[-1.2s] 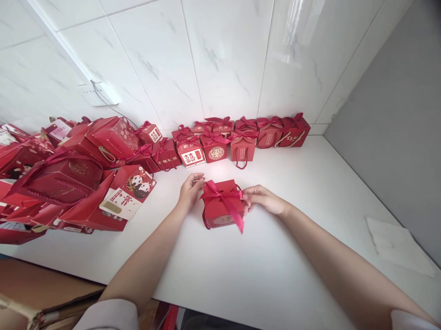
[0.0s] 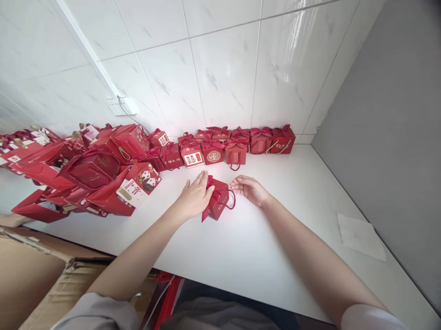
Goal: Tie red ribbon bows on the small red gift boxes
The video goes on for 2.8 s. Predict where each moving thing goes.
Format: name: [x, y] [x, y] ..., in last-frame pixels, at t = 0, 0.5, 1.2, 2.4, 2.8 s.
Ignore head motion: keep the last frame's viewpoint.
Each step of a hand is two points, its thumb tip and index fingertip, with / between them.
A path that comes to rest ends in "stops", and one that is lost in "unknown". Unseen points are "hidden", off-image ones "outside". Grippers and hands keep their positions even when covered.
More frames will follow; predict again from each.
left hand: [217, 186]/[212, 172] [219, 193]/[206, 173] [226, 187]/[222, 171] [228, 194]/[220, 172] [208, 219]/[220, 170]

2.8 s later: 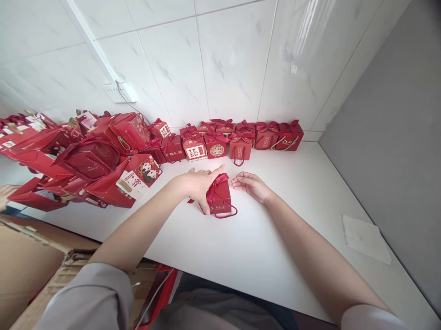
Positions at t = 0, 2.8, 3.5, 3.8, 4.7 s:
small red gift box with ribbon bow and gold emblem: [93, 159] [93, 159] [93, 159] [93, 159] [219, 184]
right hand: [237, 178]/[237, 180] [237, 185]/[236, 188] [231, 184]/[232, 188] [230, 183]/[231, 187] [234, 177]/[234, 180]

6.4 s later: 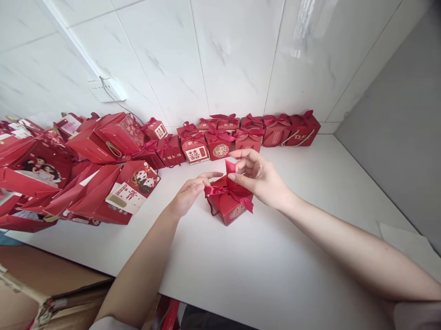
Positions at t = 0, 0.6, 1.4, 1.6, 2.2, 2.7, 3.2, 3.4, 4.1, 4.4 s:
small red gift box with ribbon bow and gold emblem: [228, 200] [218, 207] [220, 210] [220, 212] [220, 213] [210, 204] [210, 207] stops
left hand: [206, 185]/[208, 197] [217, 186]/[204, 195] [220, 211]/[208, 199] [220, 214]/[211, 199] [217, 215]/[208, 200] [212, 203]/[199, 194] [207, 207]/[190, 202] [201, 211]/[186, 208] [207, 188]/[195, 197] [212, 205]/[198, 196]
right hand: [229, 176]/[230, 159] [232, 233]/[233, 242] [237, 212]/[241, 212] [237, 216]/[243, 218] [244, 242]/[269, 249] [222, 212]/[230, 220] [229, 216]/[237, 222] [231, 217]/[241, 221] [237, 217]/[244, 223] [246, 222]/[252, 226]

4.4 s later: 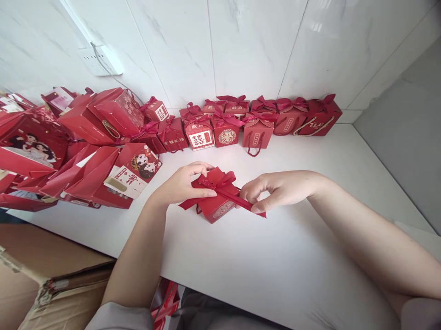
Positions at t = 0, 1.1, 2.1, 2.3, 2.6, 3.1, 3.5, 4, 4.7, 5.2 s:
small red gift box with ribbon bow and gold emblem: [217, 195] [221, 206] [236, 197] [235, 197] [234, 199] [232, 206] [230, 209] stops
left hand: [217, 193]/[202, 183] [201, 217]/[186, 223] [215, 196]/[208, 207] [213, 199]/[207, 211] [214, 202]/[200, 208] [208, 221]/[197, 222] [205, 224]/[201, 225] [202, 222]/[198, 219] [225, 194]/[220, 199] [227, 198]/[219, 204]
right hand: [255, 213]/[261, 217] [243, 206]/[249, 209] [257, 192]/[261, 200] [257, 192]/[261, 201] [253, 195]/[261, 202] [250, 199]/[259, 205] [248, 201]/[259, 206] [248, 203]/[258, 206] [243, 192]/[245, 188] [242, 220]/[253, 219]

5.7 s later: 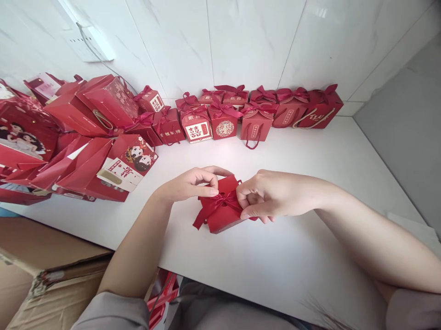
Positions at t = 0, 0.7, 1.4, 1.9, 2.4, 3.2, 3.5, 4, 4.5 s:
small red gift box with ribbon bow and gold emblem: [223, 205] [223, 205] [221, 205] [219, 204] [220, 202] [219, 202] [217, 201] [217, 196] [219, 196]
left hand: [219, 193]/[210, 197] [214, 203]/[212, 199] [222, 196]/[208, 200] [215, 196]/[204, 202] [215, 200]/[202, 203] [208, 194]/[195, 202] [211, 191]/[195, 200] [203, 176]/[195, 191] [218, 200]/[201, 192]
right hand: [244, 221]/[256, 217] [249, 217]/[258, 208] [237, 202]/[247, 204] [234, 205]/[249, 206] [236, 195]/[250, 197] [234, 199]/[243, 208] [230, 198]/[241, 209] [237, 197]/[239, 203] [230, 185]/[238, 196]

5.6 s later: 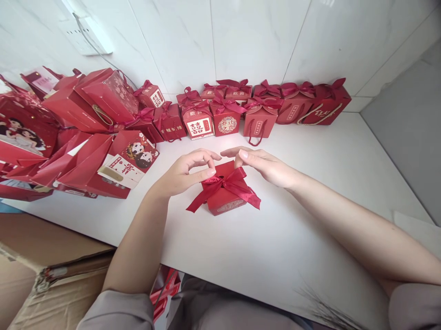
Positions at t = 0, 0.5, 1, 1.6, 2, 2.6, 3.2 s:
left hand: [216, 169]/[214, 173] [213, 180]/[199, 187] [215, 192]/[202, 191] [217, 167]/[204, 179] [217, 156]/[206, 171] [220, 164]/[200, 176] [224, 173]/[225, 188]
right hand: [237, 151]/[239, 176] [232, 176]/[243, 186] [234, 180]/[246, 188] [246, 209]/[253, 214] [240, 205]/[244, 213] [256, 199]/[267, 209] [249, 180]/[247, 181]

